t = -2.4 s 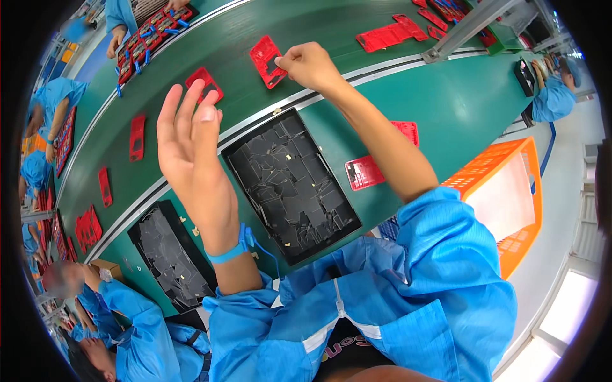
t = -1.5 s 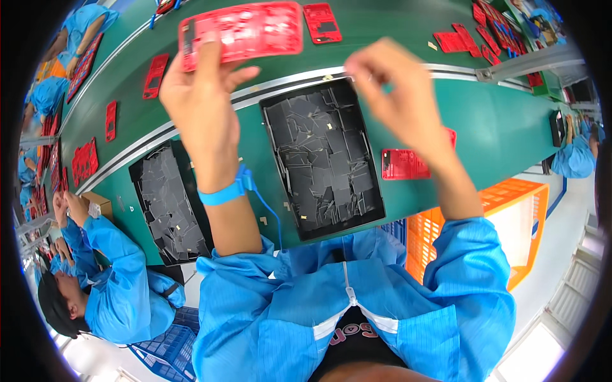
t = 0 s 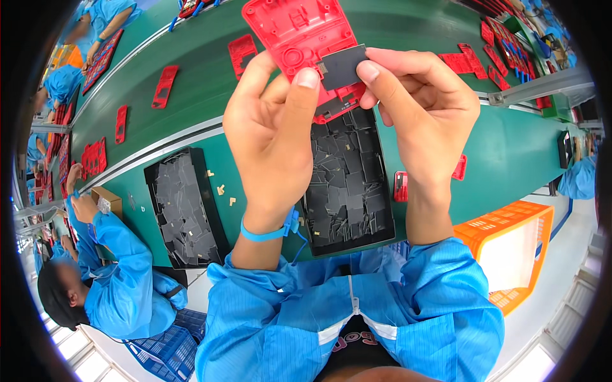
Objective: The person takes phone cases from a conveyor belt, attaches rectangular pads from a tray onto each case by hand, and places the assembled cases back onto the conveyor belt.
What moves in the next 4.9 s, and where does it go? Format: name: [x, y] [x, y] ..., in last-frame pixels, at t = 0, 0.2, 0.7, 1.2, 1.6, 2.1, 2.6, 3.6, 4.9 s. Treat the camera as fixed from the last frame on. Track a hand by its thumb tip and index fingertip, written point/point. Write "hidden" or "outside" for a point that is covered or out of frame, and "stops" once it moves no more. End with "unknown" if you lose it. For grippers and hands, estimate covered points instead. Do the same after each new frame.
red phone case: [306, 50] [308, 52] [277, 60] [271, 63] [331, 34] stops
red phone case: [456, 63] [456, 63] [456, 63] [456, 63] [456, 63] [362, 84] [267, 59] [304, 55] [275, 56]
black rectangular pad: [343, 67] [344, 72] [322, 85] [306, 87] [337, 36] stops
black rectangular pad: hidden hidden hidden hidden hidden hidden [334, 163] [349, 73] [310, 77]
left hand: [308, 70]/[297, 41] [313, 73]/[306, 40] [319, 78]/[304, 52] [312, 67]/[305, 48] [288, 54]/[272, 43] [339, 72]/[322, 66] [269, 59]/[270, 43] [293, 58]/[307, 39] [310, 68]/[297, 49]
right hand: [367, 72]/[370, 54] [364, 76]/[368, 56] [343, 98]/[350, 80] [331, 89]/[344, 97] [384, 47]/[380, 30] [382, 98]/[352, 57] [339, 165]/[344, 158] [369, 70]/[364, 53] [337, 87]/[340, 74]

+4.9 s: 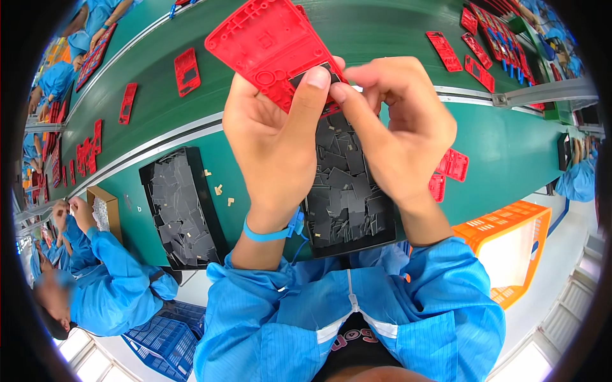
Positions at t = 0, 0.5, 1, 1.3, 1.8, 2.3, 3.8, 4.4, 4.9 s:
red phone case: [277, 55] [290, 61] [349, 30] stops
red phone case: [444, 51] [444, 51] [428, 41] [387, 45] [260, 48] [285, 43] [254, 52] [274, 56] [284, 50]
black rectangular pad: [316, 79] [317, 90] [352, 36] [352, 36] [352, 36] [352, 36] [352, 36] hidden hidden
black rectangular pad: hidden hidden hidden hidden hidden [366, 86] [290, 75] [311, 82] [323, 74]
left hand: [318, 70]/[302, 48] [306, 73]/[309, 50] [257, 45]/[253, 32] [311, 55]/[304, 49] [272, 56]/[269, 36] [271, 50]/[280, 32] [303, 68]/[290, 43] [322, 78]/[308, 52] [316, 71]/[313, 32]
right hand: [345, 91]/[350, 77] [325, 95]/[341, 104] [410, 42]/[424, 31] [393, 66]/[397, 24] [334, 141]/[336, 123] [361, 85]/[358, 54] [329, 94]/[324, 64] [329, 92]/[343, 95] [337, 85]/[332, 73]

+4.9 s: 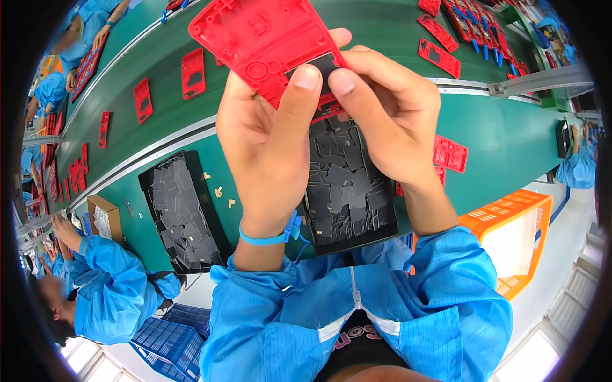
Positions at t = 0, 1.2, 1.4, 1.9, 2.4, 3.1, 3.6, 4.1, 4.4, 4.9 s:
red phone case: [273, 50] [272, 69] [272, 67] [309, 64] [301, 73] [284, 106] [273, 72] [280, 24] stops
red phone case: [439, 58] [439, 58] [439, 58] [439, 58] [439, 58] [439, 58] [439, 58] [439, 58] [393, 50] [285, 49]
black rectangular pad: [314, 71] [313, 90] [311, 88] [347, 88] [340, 100] [343, 129] [305, 93] [302, 35] stops
left hand: [305, 69]/[301, 29] [307, 84]/[309, 54] [306, 83]/[310, 53] [348, 106]/[327, 41] [340, 104]/[321, 57] [329, 129]/[312, 78] [301, 78]/[286, 57] [239, 53]/[236, 45] [246, 52]/[254, 46] [303, 57]/[302, 56]
right hand: [329, 81]/[323, 69] [334, 104]/[332, 94] [330, 103]/[330, 99] [375, 88]/[357, 79] [365, 102]/[354, 85] [351, 133]/[344, 122] [313, 80]/[311, 83] [329, 45]/[335, 27] [395, 51]/[408, 28] [341, 65]/[348, 23]

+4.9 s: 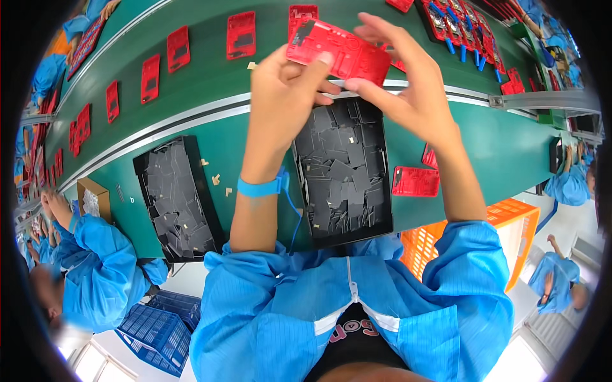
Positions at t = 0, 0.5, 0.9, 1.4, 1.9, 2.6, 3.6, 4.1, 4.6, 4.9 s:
red phone case: [338, 53] [297, 46] [313, 55] [307, 57] [319, 60] [302, 59] [326, 53] [332, 42] [323, 45] [302, 60]
black rectangular pad: hidden hidden hidden hidden [348, 140] [358, 142] [410, 86] [368, 60] [357, 66] [339, 80]
left hand: [323, 54]/[320, 51] [299, 62]/[288, 39] [305, 53]/[300, 32] [295, 52]/[292, 32] [305, 55]/[303, 34] [299, 63]/[303, 37] [323, 61]/[322, 35] [333, 66]/[322, 38] [331, 69]/[316, 40] [330, 75]/[318, 45]
right hand: [359, 66]/[371, 26] [350, 128]/[355, 122] [352, 120]/[362, 118] [361, 117]/[374, 117] [360, 145]/[360, 135] [374, 155]/[369, 141] [421, 82]/[419, 49] [395, 71]/[398, 51] [379, 79]/[387, 61] [361, 96]/[368, 68]

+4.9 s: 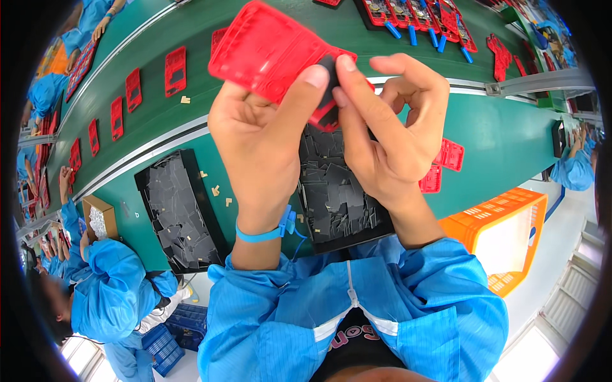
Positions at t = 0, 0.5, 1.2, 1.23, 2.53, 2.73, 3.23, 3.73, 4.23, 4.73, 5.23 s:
red phone case: [285, 65] [295, 85] [239, 40] stops
red phone case: hidden hidden outside outside [281, 68] [298, 68] [278, 39] [293, 50] [280, 47] [264, 71] [266, 76]
black rectangular pad: [325, 81] [334, 100] [301, 30] stops
black rectangular pad: hidden hidden hidden hidden [350, 151] [356, 85] [351, 60] [338, 61] [324, 61] [322, 88] [295, 84]
left hand: [308, 77]/[294, 48] [325, 92]/[312, 60] [202, 57]/[204, 48] [206, 55]/[208, 45] [254, 55]/[246, 43] [287, 68]/[267, 43] [281, 56]/[285, 28] [307, 72]/[304, 42] [296, 77]/[289, 37] [294, 78]/[283, 54] [261, 63]/[267, 51]
right hand: [346, 95]/[346, 65] [338, 107]/[337, 98] [303, 15]/[320, 14] [304, 9]/[323, 5] [361, 153]/[360, 137] [372, 94]/[377, 73] [381, 52]/[384, 26] [366, 56]/[373, 33] [348, 63]/[348, 32] [326, 94]/[332, 73] [303, 70]/[313, 82]

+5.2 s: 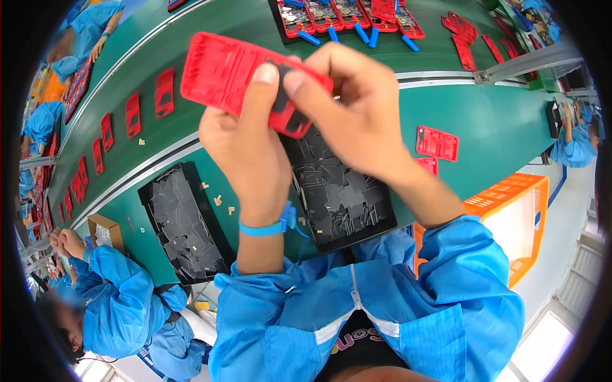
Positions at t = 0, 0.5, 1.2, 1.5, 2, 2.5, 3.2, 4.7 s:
red phone case: [256, 83] [334, 54] [334, 54] hidden hidden hidden hidden hidden
red phone case: [464, 53] [464, 53] [323, 87] [288, 73] [280, 67] [311, 75] [332, 60] [358, 91]
black rectangular pad: [283, 88] [332, 56] [332, 56] hidden hidden hidden hidden hidden
black rectangular pad: hidden hidden hidden hidden [372, 116] [342, 89] [377, 71] hidden
left hand: [250, 71]/[256, 59] [194, 78]/[209, 59] [308, 67]/[310, 68] [249, 64]/[262, 60] [261, 65]/[253, 54] [295, 78]/[265, 47] [320, 71]/[319, 47] [307, 93]/[277, 60]
right hand: [291, 74]/[302, 85] [372, 40]/[379, 44] [370, 92]/[372, 47] [336, 135]/[338, 114] [375, 125]/[379, 111] [351, 96]/[358, 75] [389, 76]/[396, 55] [350, 101]/[353, 83]

